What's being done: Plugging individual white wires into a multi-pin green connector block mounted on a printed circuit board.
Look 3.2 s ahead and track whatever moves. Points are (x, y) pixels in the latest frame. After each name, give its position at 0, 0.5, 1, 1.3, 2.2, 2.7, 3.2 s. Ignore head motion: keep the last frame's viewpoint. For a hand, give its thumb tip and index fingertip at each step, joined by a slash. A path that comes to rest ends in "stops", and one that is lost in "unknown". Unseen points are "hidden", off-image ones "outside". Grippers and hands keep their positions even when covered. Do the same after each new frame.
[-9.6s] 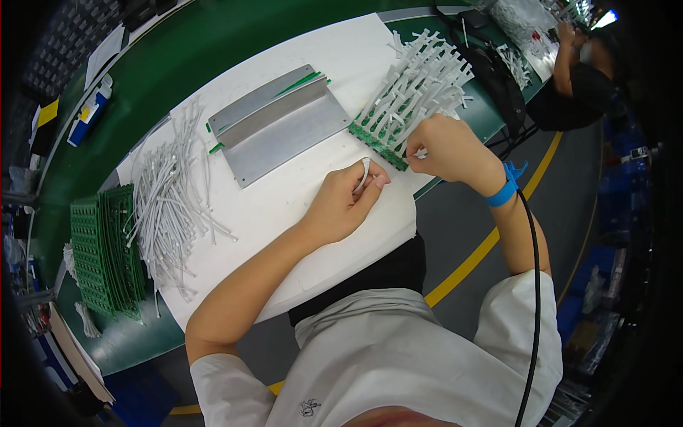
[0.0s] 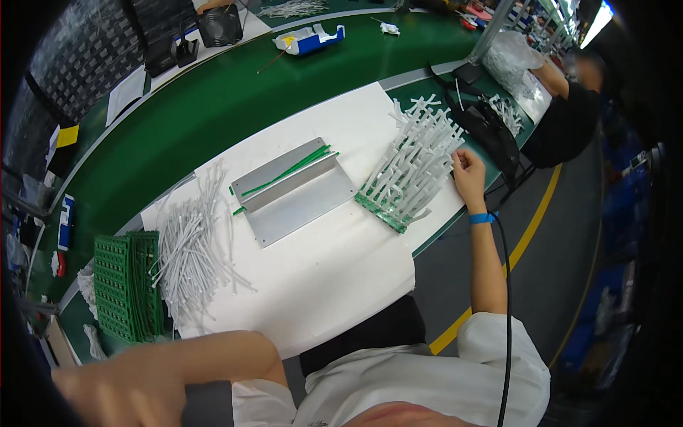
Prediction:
green circuit board panel with white wires: (408, 171) (408, 171) (410, 171) (401, 162) (315, 116) (326, 132) (309, 127)
right hand: (452, 153)/(452, 156) (438, 190)/(438, 188) (441, 193)/(427, 182) (450, 195)/(427, 173) (348, 37)/(335, 44) (287, 65)/(291, 63) (284, 45)/(282, 40)

